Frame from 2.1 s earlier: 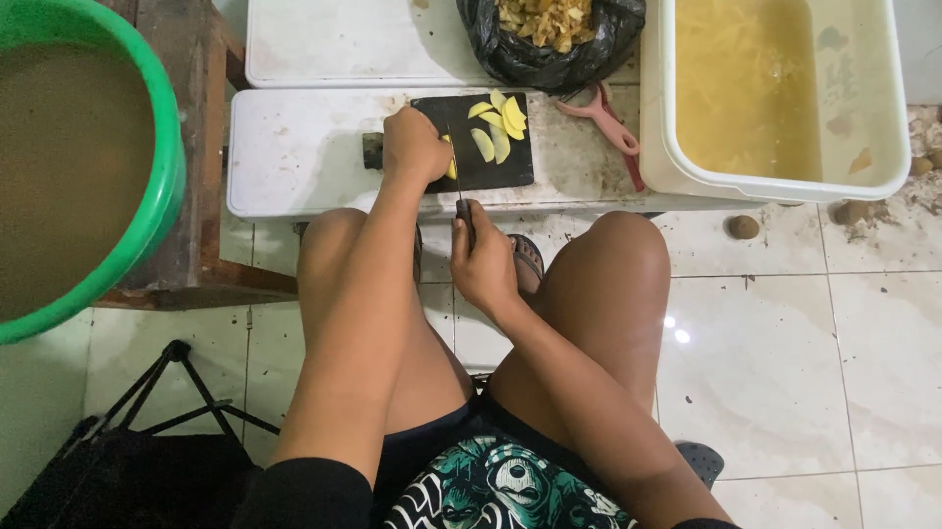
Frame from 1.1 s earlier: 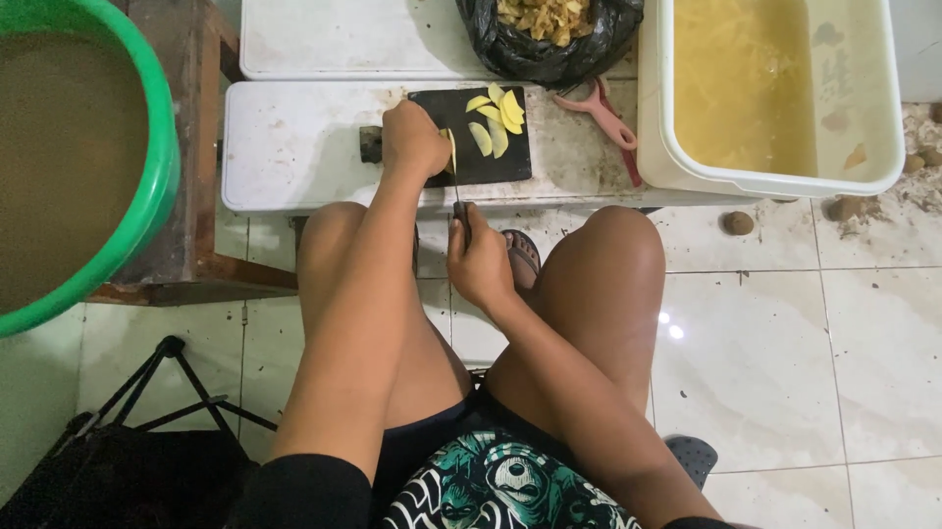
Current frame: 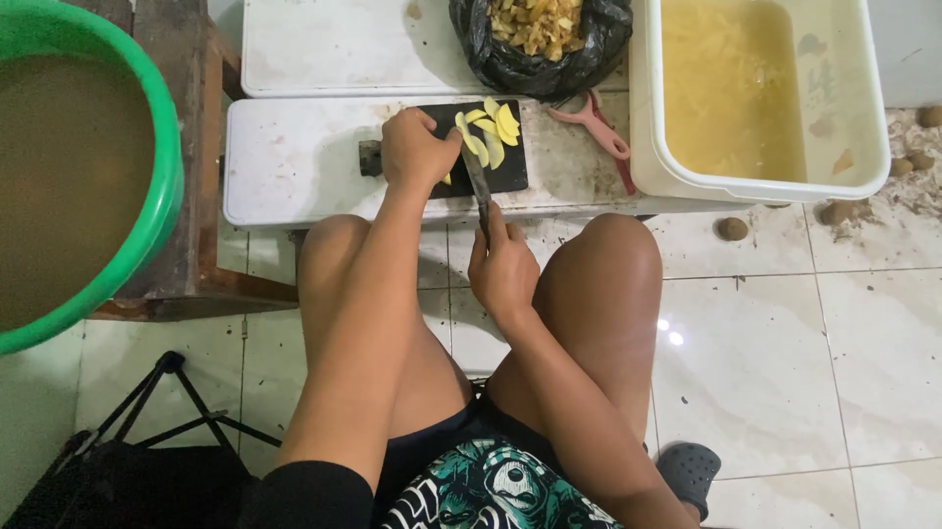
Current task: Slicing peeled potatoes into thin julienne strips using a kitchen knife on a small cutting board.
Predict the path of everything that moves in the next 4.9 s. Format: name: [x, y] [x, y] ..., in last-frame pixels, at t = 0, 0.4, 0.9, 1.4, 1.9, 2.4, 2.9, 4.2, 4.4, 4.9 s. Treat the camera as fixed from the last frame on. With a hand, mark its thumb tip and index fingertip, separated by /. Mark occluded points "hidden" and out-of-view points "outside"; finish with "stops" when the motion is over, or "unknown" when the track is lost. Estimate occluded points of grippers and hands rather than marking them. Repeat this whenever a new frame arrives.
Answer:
black-handled kitchen knife: [478, 182] [480, 187] [461, 197] [457, 195] [456, 196] [457, 196] [456, 203] [457, 200] stops
peeled potato chunk: [446, 176] [448, 176] [440, 162] stops
left hand: [452, 133]/[432, 130] [470, 128]/[436, 119] [432, 166]/[421, 166] [431, 152]/[428, 153] stops
right hand: [482, 232]/[493, 205] [484, 238]/[493, 208] [466, 236]/[475, 218] [463, 234]/[470, 215] [462, 236]/[468, 214] [459, 234]/[468, 214] [460, 237]/[461, 248] [457, 237]/[469, 222] stops

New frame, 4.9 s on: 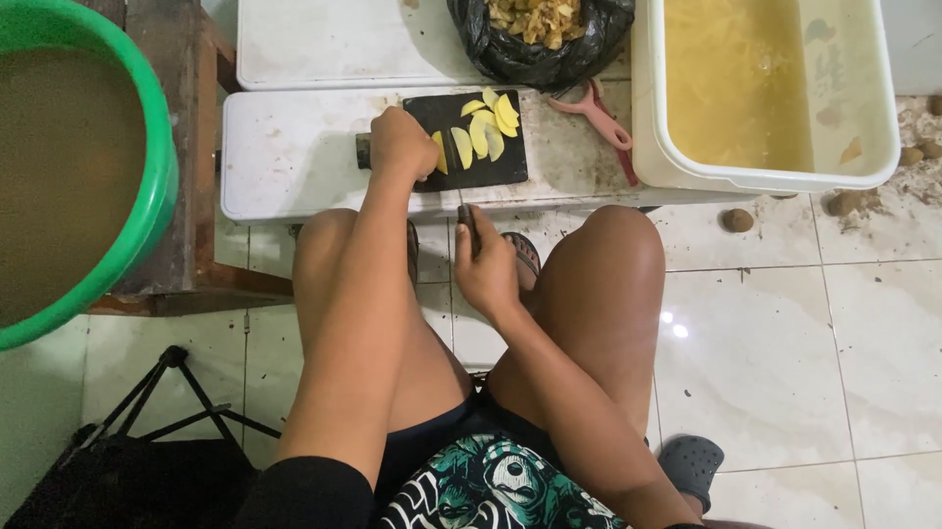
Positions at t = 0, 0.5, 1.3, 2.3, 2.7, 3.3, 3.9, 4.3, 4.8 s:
black-handled kitchen knife: [459, 188] [449, 192] [446, 185] [456, 209] [452, 186] [475, 175] [450, 182] stops
right hand: [461, 229]/[472, 211] [449, 233]/[456, 213] [447, 222]/[456, 207] [460, 248]/[469, 232] [456, 220]/[465, 206] [473, 209]/[486, 194] [453, 220]/[464, 200] stops

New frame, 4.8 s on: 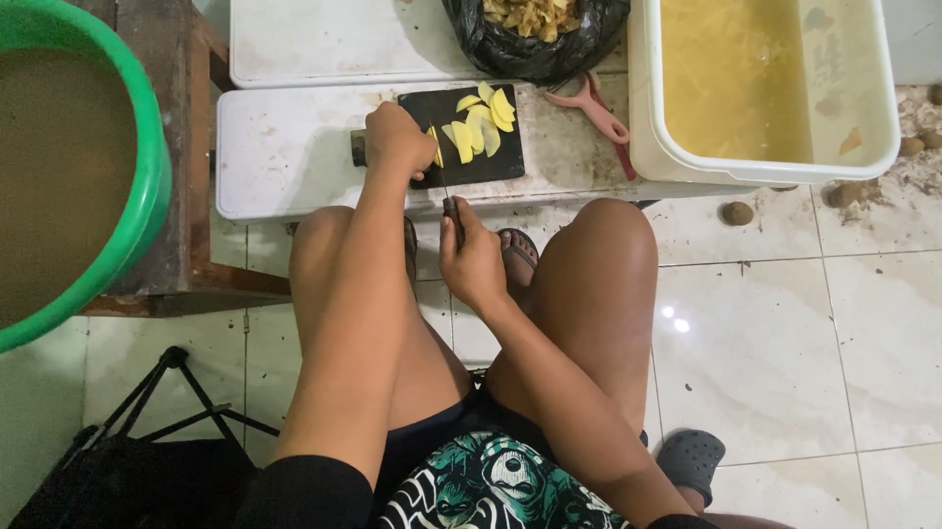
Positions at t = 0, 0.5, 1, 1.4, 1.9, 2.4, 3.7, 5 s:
black-handled kitchen knife: [445, 181] [443, 180] [445, 181] [457, 215] [454, 197] [454, 190] [442, 195] [477, 187]
left hand: [422, 149]/[412, 144] [424, 148]/[413, 143] [425, 144]/[416, 144] [423, 145]/[410, 139] [424, 150]/[412, 141] [425, 150]/[416, 148] [419, 147]/[414, 144] [426, 130]/[423, 119]
right hand: [449, 221]/[457, 199] [444, 216]/[454, 196] [445, 216]/[456, 202] [461, 259]/[472, 240] [460, 237]/[469, 219] [461, 232]/[470, 212] [442, 235]/[452, 216] [480, 236]/[490, 212]

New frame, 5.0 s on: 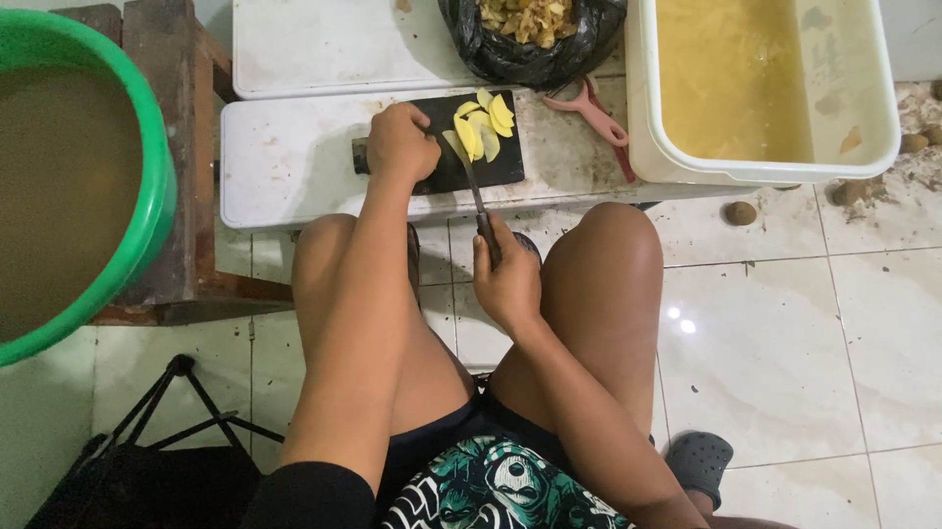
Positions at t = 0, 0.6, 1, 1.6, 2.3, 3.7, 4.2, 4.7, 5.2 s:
black-handled kitchen knife: [475, 193] [482, 186] [489, 180] [456, 194] [448, 196] [448, 206] [470, 206] [500, 189] [493, 186]
left hand: [425, 137]/[422, 126] [474, 121]/[442, 108] [422, 153]/[434, 149] [424, 150]/[423, 157] [420, 149]/[422, 160] [418, 152]/[423, 165] [411, 154]/[421, 158] [443, 160]/[442, 142] [434, 154]/[432, 157]
right hand: [480, 241]/[489, 217] [486, 240]/[496, 204] [491, 229]/[501, 201] [464, 231]/[467, 214] [455, 232]/[460, 212] [448, 248]/[460, 231] [476, 254]/[485, 229] [503, 230]/[509, 205] [499, 229]/[505, 207]

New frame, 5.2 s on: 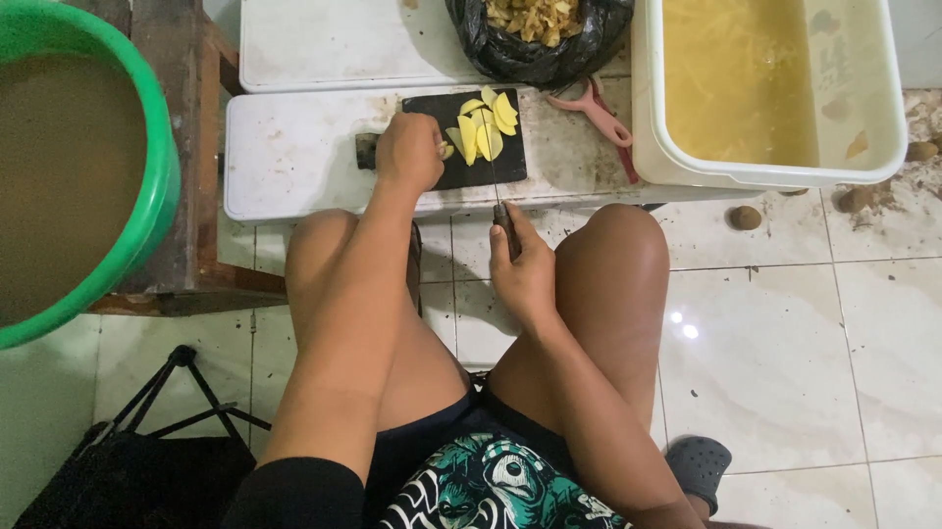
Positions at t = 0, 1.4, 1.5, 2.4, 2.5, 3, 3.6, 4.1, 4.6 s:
black-handled kitchen knife: [495, 184] [520, 143] [532, 133] [519, 138] [514, 136] [484, 115] [501, 124] [466, 205] [456, 199]
peeled potato chunk: [445, 150] [439, 151] [425, 149] [396, 127] [398, 132] [406, 156] [429, 172] [432, 174] [436, 173]
pile of potato slices: [483, 126] [483, 126] [483, 126] [480, 119] [481, 119] [470, 104] stops
left hand: [437, 151]/[435, 154] [436, 160]/[436, 152] [419, 152]/[425, 148] [382, 124]/[397, 120] [384, 126]/[399, 121] [390, 157]/[405, 153] [423, 156]/[422, 145] [421, 167]/[422, 168] [428, 169]/[413, 177]
right hand: [499, 227]/[506, 205] [536, 180]/[540, 155] [568, 158]/[557, 134] [557, 127]/[533, 118] [559, 124]/[536, 116] [528, 107]/[505, 99] [529, 154]/[524, 134] [480, 248]/[481, 220] [472, 240]/[464, 216]

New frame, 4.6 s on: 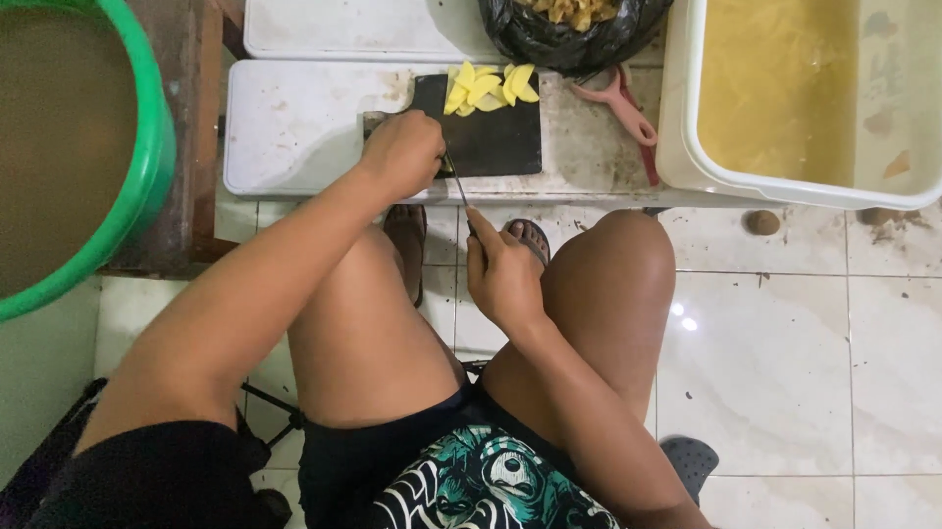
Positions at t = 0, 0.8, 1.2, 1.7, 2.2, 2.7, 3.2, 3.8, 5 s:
left hand: [436, 156]/[420, 163] [434, 156]/[417, 165] [435, 153]/[417, 164] [438, 158]/[419, 167] [405, 158]/[410, 163] stops

